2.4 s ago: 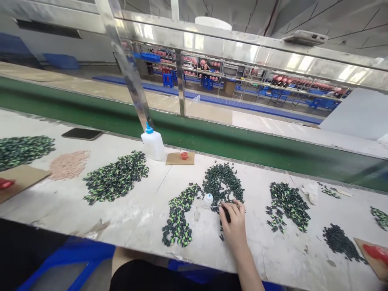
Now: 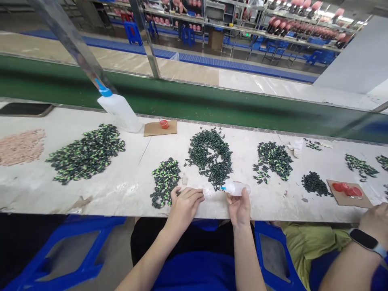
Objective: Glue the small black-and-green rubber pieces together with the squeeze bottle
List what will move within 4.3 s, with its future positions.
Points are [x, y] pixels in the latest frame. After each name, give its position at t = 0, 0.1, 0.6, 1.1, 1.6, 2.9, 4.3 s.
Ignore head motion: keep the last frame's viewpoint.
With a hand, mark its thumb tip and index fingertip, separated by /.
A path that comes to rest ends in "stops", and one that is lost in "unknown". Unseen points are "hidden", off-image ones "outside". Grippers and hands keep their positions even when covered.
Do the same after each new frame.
small squeeze bottle with blue nozzle: [235, 188] [235, 189] [223, 192] [220, 190] [220, 190] [220, 191] [242, 180]
left hand: [201, 196]/[204, 199] [200, 196]/[204, 197] [196, 194]/[199, 190] [196, 194]/[198, 190] [196, 194]/[198, 191] [196, 194]/[198, 192] [195, 197]/[200, 197]
right hand: [242, 186]/[234, 185] [242, 185]/[234, 184] [224, 186]/[225, 194] [219, 185]/[221, 192] [218, 183]/[221, 190] [219, 185]/[223, 194] [223, 188]/[223, 189]

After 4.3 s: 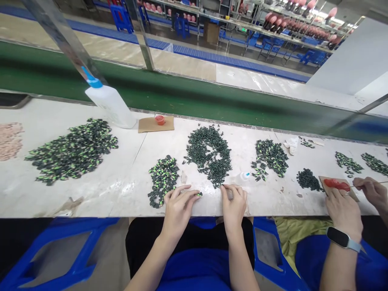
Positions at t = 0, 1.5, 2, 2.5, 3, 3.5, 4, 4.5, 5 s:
small squeeze bottle with blue nozzle: [244, 177] [244, 177] [244, 177] [244, 177] [241, 179] [244, 182] [242, 186] [233, 186] [219, 189]
black-and-green rubber piece: [199, 194] [206, 201] [208, 204] [234, 195] hidden hidden hidden hidden hidden
small dark rubber piece: hidden [208, 199] [210, 203] [235, 195] hidden hidden hidden hidden hidden
left hand: [195, 195]/[200, 195] [200, 198]/[207, 201] [200, 200]/[208, 204] [202, 198]/[208, 189] [173, 175]/[185, 176] [188, 180]/[198, 183] [190, 195]/[197, 198] [192, 193]/[189, 194] [191, 193]/[194, 188]
right hand: [223, 186]/[222, 187] [208, 204]/[208, 201] [207, 206]/[210, 197] [236, 196]/[236, 194] [234, 182]/[244, 172] [239, 186]/[247, 183] [251, 182]/[242, 182] [238, 183]/[235, 187] [219, 183]/[218, 191]

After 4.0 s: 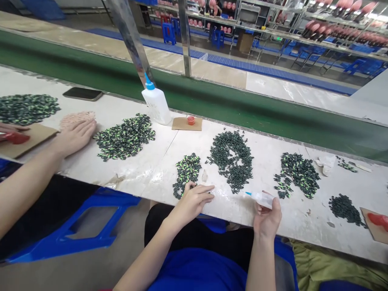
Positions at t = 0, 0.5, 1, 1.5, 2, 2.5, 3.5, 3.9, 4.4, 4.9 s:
small squeeze bottle with blue nozzle: [264, 199] [255, 197] [239, 196] [236, 194] [236, 194] [238, 196] [265, 190] stops
black-and-green rubber piece: hidden [207, 195] [213, 195] [213, 195] [213, 194] [213, 194] [215, 194] [215, 194] [217, 198] [220, 200]
small dark rubber piece: hidden hidden hidden hidden hidden hidden hidden [233, 193] [220, 197] [222, 199]
left hand: [208, 196]/[214, 201] [210, 195]/[207, 195] [209, 194]/[212, 190] [209, 193]/[212, 192] [209, 194]/[212, 194] [209, 193]/[211, 194] [210, 193]/[215, 194] [210, 193]/[215, 193] [211, 196]/[219, 197] [214, 198]/[221, 199]
right hand: [274, 197]/[263, 195] [259, 194]/[255, 199] [238, 191]/[236, 199] [234, 189]/[232, 195] [234, 189]/[232, 196] [239, 190]/[236, 196] [240, 195]/[240, 198] [234, 191]/[233, 195] [221, 197]/[220, 197] [223, 202]/[222, 202]

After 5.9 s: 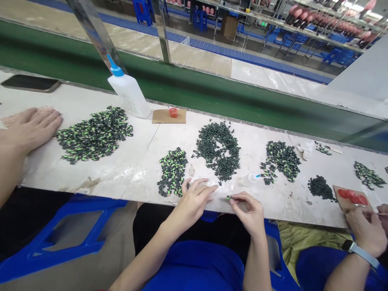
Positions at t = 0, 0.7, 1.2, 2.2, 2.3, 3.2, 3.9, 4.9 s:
small squeeze bottle with blue nozzle: [252, 179] [252, 182] [258, 190] [227, 186] [226, 186] [227, 187] [250, 181] [250, 181]
left hand: [208, 194]/[217, 190] [184, 157]/[190, 158] [196, 169]/[197, 175] [202, 182]/[204, 182] [202, 182]/[204, 183] [201, 183]/[204, 184] [201, 184]/[205, 184] [206, 186]/[209, 184]
right hand: [231, 201]/[231, 199] [242, 182]/[251, 179] [259, 188]/[257, 186] [226, 180]/[225, 188] [225, 180]/[224, 188] [229, 180]/[228, 191] [242, 184]/[260, 180] [215, 185]/[213, 183]

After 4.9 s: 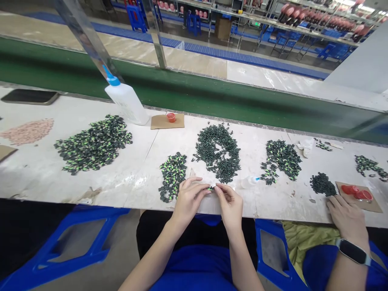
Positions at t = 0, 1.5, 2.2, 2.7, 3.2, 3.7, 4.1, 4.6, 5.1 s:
small squeeze bottle with blue nozzle: [250, 182] [250, 182] [250, 182] [247, 183] [250, 187] [240, 184] [233, 189] stops
black-and-green rubber piece: [211, 188] [215, 196] [233, 201] hidden hidden hidden hidden hidden hidden
small dark rubber piece: [214, 188] [216, 195] [235, 201] hidden hidden hidden hidden hidden hidden
left hand: [207, 189]/[210, 187] [208, 193]/[215, 195] [213, 198]/[219, 192] [175, 178]/[185, 182] [201, 185]/[204, 189] [206, 190]/[209, 189] stops
right hand: [216, 187]/[214, 186] [215, 197]/[215, 190] [236, 203]/[235, 197] [237, 187]/[249, 176] [237, 191]/[244, 190] [237, 188]/[239, 184] [232, 187]/[232, 190] stops

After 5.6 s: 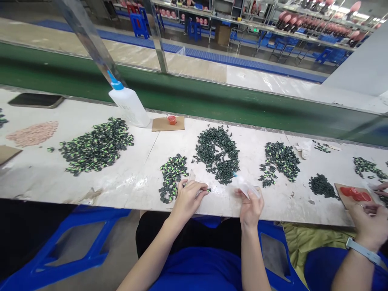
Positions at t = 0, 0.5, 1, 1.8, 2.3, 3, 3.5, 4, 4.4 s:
black-and-green rubber piece: [209, 190] [209, 190] [207, 191] [202, 188] [205, 188] [208, 197] [216, 202] hidden hidden
small dark rubber piece: hidden hidden hidden [214, 182] [207, 186] [210, 196] [218, 201] hidden hidden
left hand: [205, 190]/[207, 191] [206, 189]/[209, 191] [205, 190]/[208, 192] [198, 187]/[202, 187] [199, 187]/[205, 187] [200, 193]/[209, 196] [209, 199]/[217, 195] [186, 186]/[189, 187] [189, 188]/[190, 191]
right hand: [248, 188]/[247, 190] [241, 184]/[258, 181] [222, 183]/[218, 182] [215, 182]/[212, 184] [209, 188]/[204, 189] [208, 199]/[209, 192] [218, 204]/[218, 199] [255, 185]/[261, 177] [241, 184]/[248, 181]

